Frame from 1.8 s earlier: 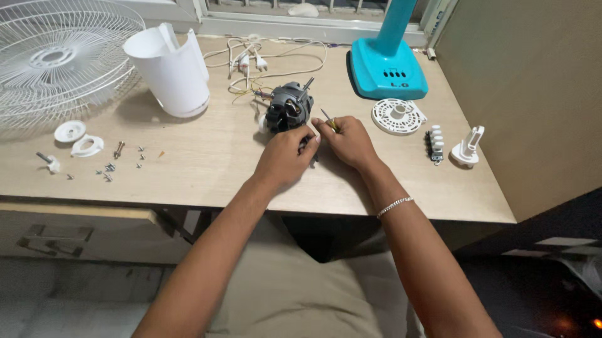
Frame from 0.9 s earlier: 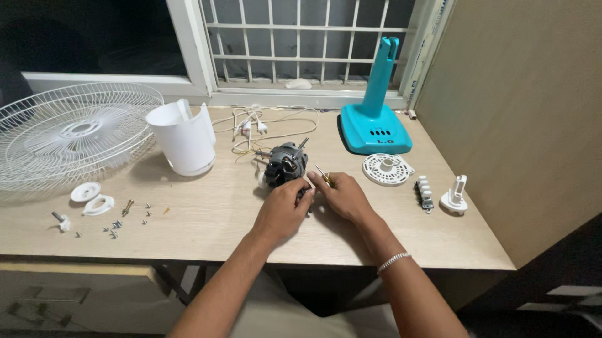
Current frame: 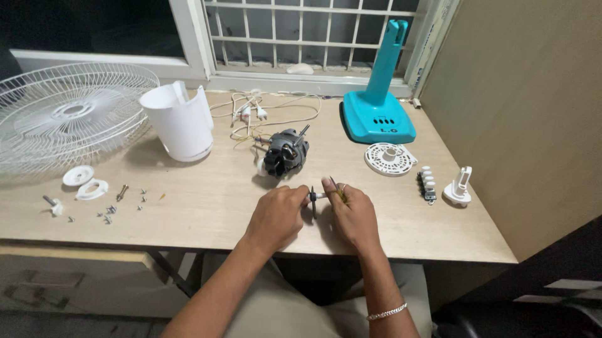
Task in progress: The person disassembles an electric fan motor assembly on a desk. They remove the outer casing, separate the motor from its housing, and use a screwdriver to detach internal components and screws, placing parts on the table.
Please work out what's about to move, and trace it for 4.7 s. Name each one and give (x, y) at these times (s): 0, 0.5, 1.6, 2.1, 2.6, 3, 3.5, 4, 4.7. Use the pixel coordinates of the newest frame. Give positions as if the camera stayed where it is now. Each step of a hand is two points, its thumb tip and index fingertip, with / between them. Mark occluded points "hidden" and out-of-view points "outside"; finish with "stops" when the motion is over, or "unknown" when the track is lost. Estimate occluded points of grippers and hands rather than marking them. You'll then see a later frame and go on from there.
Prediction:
black gearbox cover with white knob shaft: (313, 198) (301, 181) (312, 184) (306, 190) (309, 192) (312, 194) (315, 200) (319, 204) (320, 205)
left hand: (297, 204)/(303, 204) (295, 189)/(296, 194) (306, 197)/(303, 193) (292, 184)/(309, 166) (303, 181)/(300, 177) (308, 182)/(302, 180) (313, 192)/(308, 186) (311, 190)/(297, 199) (314, 189)/(297, 199)
right hand: (326, 181)/(331, 204) (323, 189)/(337, 183) (312, 188)/(314, 173) (317, 186)/(304, 180) (326, 180)/(312, 191) (324, 176)/(315, 200) (325, 176)/(318, 209) (329, 178)/(327, 213) (331, 181)/(326, 210)

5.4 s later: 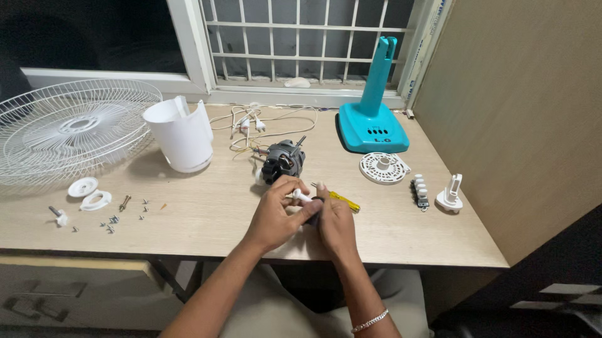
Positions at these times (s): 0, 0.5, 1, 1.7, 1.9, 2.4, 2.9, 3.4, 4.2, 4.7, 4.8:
black gearbox cover with white knob shaft: (313, 204) (300, 202) (300, 200) (293, 203) (292, 202) (288, 202) (285, 202) (289, 206) stops
left hand: (319, 204)/(309, 198) (303, 205)/(296, 197) (314, 202)/(301, 192) (302, 202)/(293, 210) (300, 200)/(287, 212) (297, 197)/(287, 215) (295, 197)/(284, 218) (298, 200)/(286, 221) stops
right hand: (320, 187)/(309, 216) (302, 197)/(311, 200) (320, 190)/(319, 198) (312, 189)/(315, 221) (308, 189)/(312, 213) (307, 192)/(313, 216) (306, 198)/(309, 215) (314, 188)/(319, 225) (315, 193)/(320, 225) (306, 189)/(316, 219) (307, 192)/(312, 220)

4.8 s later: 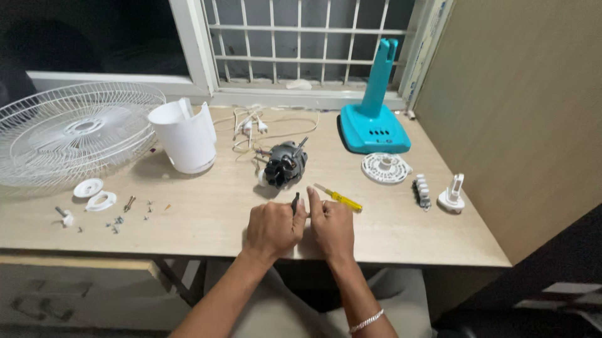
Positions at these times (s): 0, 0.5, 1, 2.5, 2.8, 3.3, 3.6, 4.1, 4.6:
black gearbox cover with white knob shaft: (296, 206) (296, 207) (294, 203) (309, 208) (302, 206) (305, 210) (302, 212) (298, 204) (308, 209)
left hand: (303, 203)/(292, 221) (305, 201)/(290, 212) (303, 198)/(292, 213) (312, 228)/(308, 197) (311, 211)/(293, 211) (318, 228)/(311, 196) (305, 217)/(302, 208) (299, 197)/(296, 197) (307, 214)/(304, 209)
right hand: (309, 192)/(315, 220) (312, 190)/(319, 225) (312, 186)/(312, 221) (324, 187)/(321, 213) (317, 187)/(323, 221) (319, 187)/(320, 219) (313, 189)/(318, 222) (306, 201)/(306, 200) (315, 188)/(315, 198)

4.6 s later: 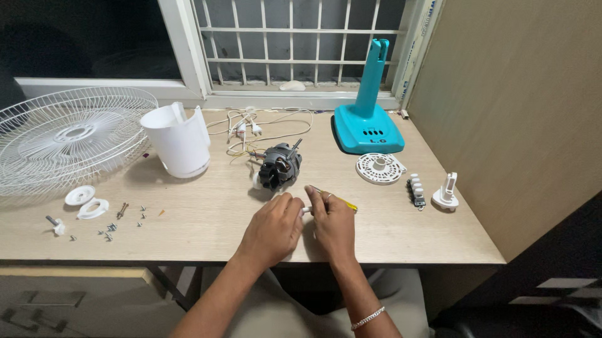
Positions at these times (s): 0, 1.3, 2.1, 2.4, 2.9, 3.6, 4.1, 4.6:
grey electric fan motor: (279, 167) (282, 166) (281, 168) (281, 167) (281, 166) (281, 166) (281, 164) (270, 179)
black gearbox cover with white knob shaft: (302, 211) (382, 187) (386, 194) (385, 193) (377, 191) (384, 191) (389, 190) (389, 190)
left hand: (301, 217)/(298, 211) (285, 181)/(273, 168) (271, 198)/(269, 176) (273, 199)/(269, 173) (269, 189)/(269, 176) (255, 175)/(252, 174) (300, 179)/(279, 139) (280, 202)/(269, 167)
right hand: (309, 190)/(310, 200) (394, 173)/(401, 191) (390, 180)/(404, 171) (387, 179)/(399, 168) (370, 197)/(372, 186) (347, 200)/(353, 185) (345, 200)/(347, 195) (353, 196)/(349, 192)

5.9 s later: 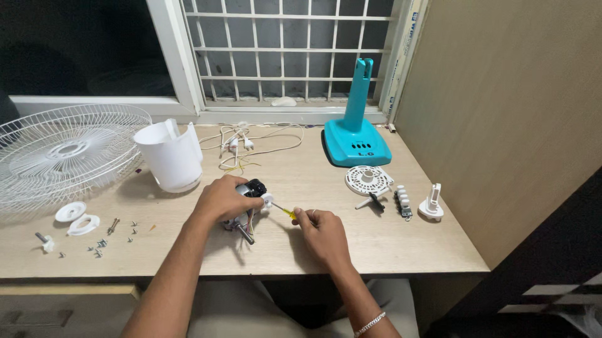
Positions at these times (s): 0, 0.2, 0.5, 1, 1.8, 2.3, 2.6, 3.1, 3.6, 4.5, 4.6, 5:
right hand: (296, 209)/(296, 220) (295, 207)/(293, 223) (295, 204)/(293, 220) (294, 205)/(293, 221) (293, 206)/(292, 222) (295, 206)/(294, 221) (297, 206)/(296, 223) (298, 207)/(296, 226) (296, 207)/(296, 221) (290, 219)/(293, 211) (292, 220)/(289, 207) (290, 213)/(294, 210)

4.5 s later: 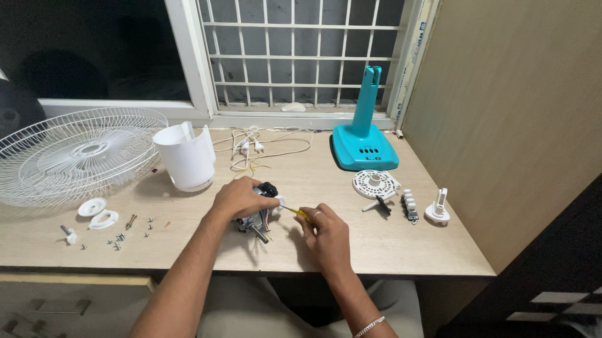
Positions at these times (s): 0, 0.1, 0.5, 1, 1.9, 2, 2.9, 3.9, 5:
right hand: (299, 219)/(301, 212) (300, 220)/(297, 208) (298, 213)/(302, 211) (301, 222)/(295, 208) (296, 223)/(298, 215) (301, 226)/(298, 216) (298, 228)/(300, 219) stops

